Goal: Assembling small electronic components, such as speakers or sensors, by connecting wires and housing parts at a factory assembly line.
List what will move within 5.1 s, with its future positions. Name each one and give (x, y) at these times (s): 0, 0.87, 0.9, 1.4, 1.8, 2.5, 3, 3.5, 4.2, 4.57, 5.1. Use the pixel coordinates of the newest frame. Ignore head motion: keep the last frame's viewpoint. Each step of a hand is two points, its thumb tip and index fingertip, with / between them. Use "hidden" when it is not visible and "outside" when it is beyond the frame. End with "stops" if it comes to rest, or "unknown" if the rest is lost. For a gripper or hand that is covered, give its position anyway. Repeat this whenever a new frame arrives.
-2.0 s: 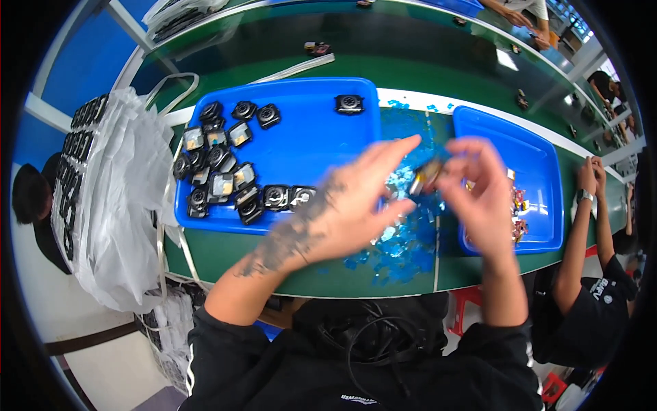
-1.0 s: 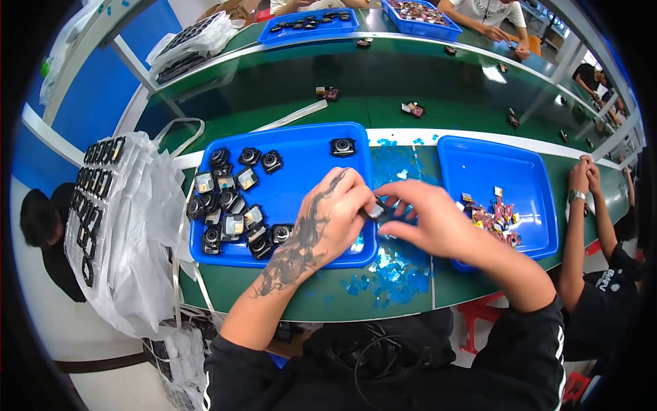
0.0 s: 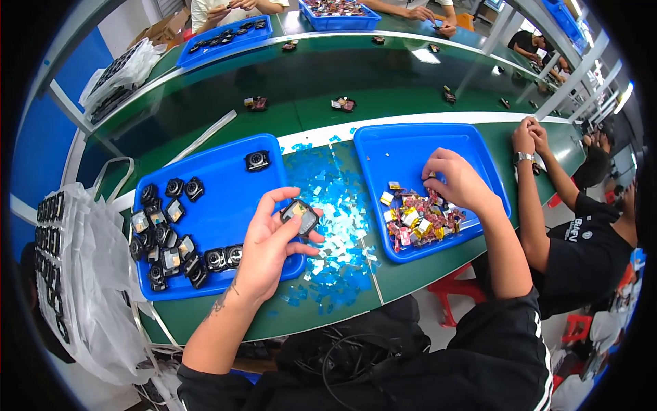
black smartwatch case: (300, 217) (298, 226) (298, 226) (302, 227) (297, 227) (300, 210) (319, 211) (317, 209) (326, 215) (326, 214) (332, 224)
red circuit board with battery: (429, 185) (323, 230) (323, 231) (326, 228) (320, 227) (352, 234) (323, 232) (336, 241) (331, 247) (319, 251) (323, 258)
left hand: (298, 214)/(298, 193) (341, 243)/(336, 229) (337, 240)/(333, 228) (336, 236)/(333, 226) (329, 235)/(329, 227) (312, 225)/(305, 181) (323, 232)/(328, 190) (314, 221)/(321, 185) (327, 231)/(337, 199) (327, 233)/(336, 201) (329, 237)/(339, 207)
right hand: (432, 184)/(430, 176) (342, 222)/(342, 214) (340, 223)/(339, 213) (340, 217)/(344, 211) (336, 225)/(339, 223) (366, 223)/(365, 213) (338, 226)/(339, 220) (355, 235)/(353, 224) (343, 228)/(345, 220) (338, 225)/(339, 217) (338, 225)/(369, 217)

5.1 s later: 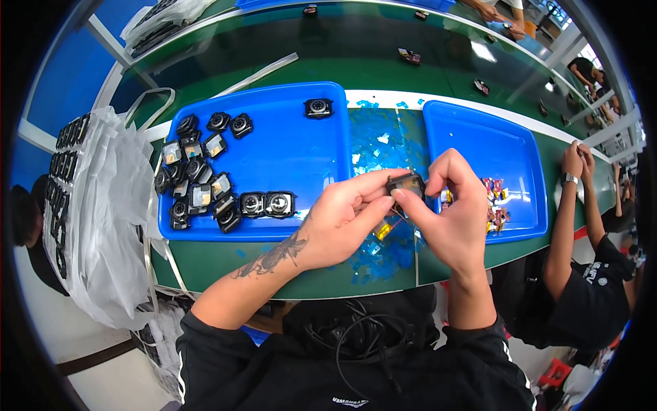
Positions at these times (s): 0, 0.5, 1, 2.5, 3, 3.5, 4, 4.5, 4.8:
black smartwatch case: (406, 188) (390, 161) (395, 207) (392, 184) (407, 74) (445, 69) stops
red circuit board with battery: (388, 223) (400, 195) (414, 220) (388, 207) (398, 75) (437, 67) stops
black smartwatch case: (280, 203) (280, 203) (280, 203) (280, 203) (336, 198) (393, 192) (372, 196) (346, 184) (358, 178)
left hand: (391, 202)/(405, 173) (377, 181)/(390, 150) (387, 214)/(395, 205) (390, 200)/(388, 141) (297, 209)/(289, 190) (385, 205)/(388, 176) (374, 190)/(384, 184) (368, 181)/(360, 173) (372, 180)/(379, 158)
right hand: (402, 192)/(437, 191) (404, 204)/(413, 193) (421, 214)/(420, 202) (398, 197)/(411, 164) (402, 78)/(415, 67) (390, 174)/(375, 162) (431, 182)/(431, 162) (508, 201)/(509, 188) (513, 188)/(513, 177)

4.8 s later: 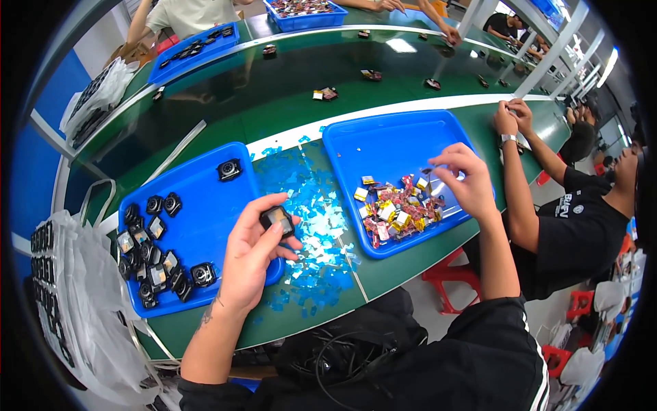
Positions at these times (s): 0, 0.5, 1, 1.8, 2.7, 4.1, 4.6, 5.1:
black smartwatch case: (277, 222) (300, 220) (302, 222) (307, 230) (297, 222) (313, 207) stops
red circuit board with battery: (428, 173) (320, 234) (319, 232) (316, 242) hidden (317, 230) (321, 243) (320, 241)
left hand: (281, 223)/(284, 200) (327, 250)/(321, 225) (320, 242)/(320, 237) (322, 249)/(321, 242) (313, 234)/(315, 231) (302, 228)/(303, 193) (305, 232)/(307, 198) (305, 235)/(307, 199)
right hand: (438, 173)/(433, 163) (328, 238)/(316, 229) (328, 227)/(326, 214) (325, 228)/(328, 222) (356, 220)/(349, 209) (316, 224)/(310, 215) (318, 225)/(318, 222) (317, 225)/(317, 217)

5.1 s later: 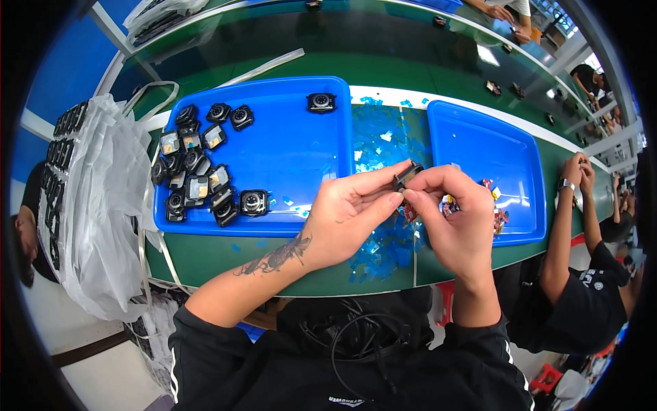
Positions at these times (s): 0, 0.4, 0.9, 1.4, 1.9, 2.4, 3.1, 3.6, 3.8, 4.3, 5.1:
black smartwatch case: (408, 177) (410, 187) (400, 166) (396, 202) (405, 190) (409, 196) (384, 174) (383, 153) (385, 159) (400, 176) (436, 282)
red circuit board with battery: (409, 211) (407, 220) (405, 199) (417, 225) (411, 218) (412, 217) (395, 183) (402, 187) (405, 189) (411, 192) (426, 299)
clear plastic parts container: hidden hidden hidden hidden hidden hidden hidden hidden hidden outside (281, 146)
left hand: (395, 200)/(407, 164) (394, 204)/(407, 168) (385, 175)/(393, 140) (400, 220)/(404, 206) (401, 218)/(412, 195) (402, 218)/(416, 189) (387, 183)/(384, 142) (391, 157)/(388, 126) (393, 166)/(393, 135) (403, 188)/(415, 148) (424, 289)/(450, 272)
right hand: (411, 194)/(415, 186) (408, 201)/(432, 198) (407, 215)/(416, 193) (425, 210)/(425, 211) (412, 213)/(427, 188) (412, 211)/(436, 189) (497, 181)/(508, 141) unknown

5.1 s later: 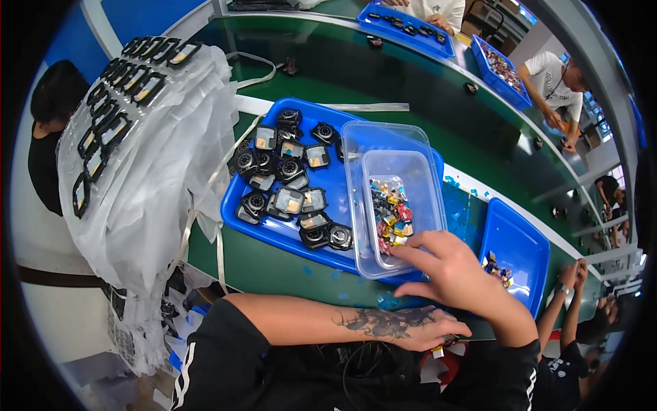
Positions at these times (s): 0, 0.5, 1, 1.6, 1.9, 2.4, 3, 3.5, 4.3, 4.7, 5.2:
black smartwatch case: (451, 339) (451, 341) hidden hidden hidden hidden hidden hidden hidden (460, 276) (458, 268)
red circuit board with battery: (439, 350) (439, 352) (439, 353) (439, 352) (437, 353) (439, 351) (439, 347) hidden hidden (466, 296) (463, 284)
tiny electronic component: hidden hidden hidden hidden hidden hidden hidden hidden hidden (610, 123) (511, 247)
left hand: (439, 342)/(465, 334) (439, 345)/(465, 332) (437, 343)/(462, 332) (441, 342)/(466, 329) (439, 343)/(462, 330) (440, 341)/(464, 330) (443, 339)/(468, 327) (449, 332)/(460, 327) (455, 313)/(472, 305) (458, 285)/(479, 258) (460, 283)/(468, 246)
right hand: (407, 279)/(407, 258) (409, 194)/(401, 188) (385, 192)/(380, 189) (396, 191)/(395, 183) (388, 193)/(383, 186) (399, 179)/(402, 175) (426, 151)/(426, 149) (432, 153)/(435, 152) unknown

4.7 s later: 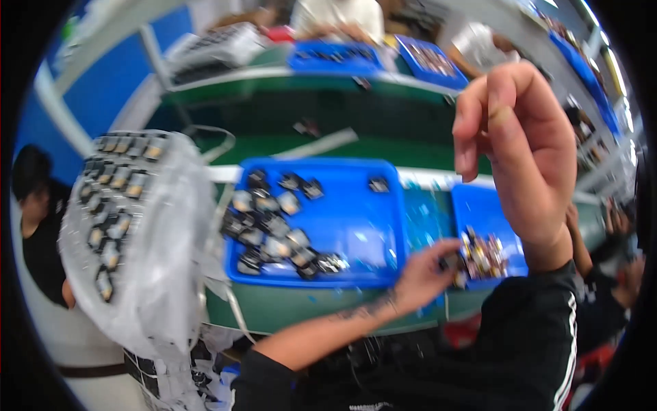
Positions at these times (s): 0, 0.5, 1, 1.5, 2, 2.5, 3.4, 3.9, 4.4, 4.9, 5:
black smartwatch case: (449, 263) (442, 258) (443, 257) (436, 265) (434, 265) (435, 267) (435, 269) (436, 272) (438, 276) stops
tiny electronic component: (498, 111) (470, 226) (454, 262) (459, 254) (456, 260) (455, 259) (456, 262) (459, 268) stops
left hand: (450, 271)/(460, 242) (448, 269)/(445, 236) (450, 268)/(452, 242) (448, 270)/(453, 257) (446, 271)/(448, 260) (448, 270)/(450, 261) (449, 270)/(454, 262) (449, 273)/(455, 267) stops
right hand: (500, 111)/(487, 107) (473, 260)/(476, 258) (458, 259)/(462, 255) (460, 254)/(459, 252) (460, 258)/(461, 254) (457, 260)/(460, 255) (459, 266)/(460, 259) (462, 278)/(463, 269) (457, 275)/(463, 268) stops

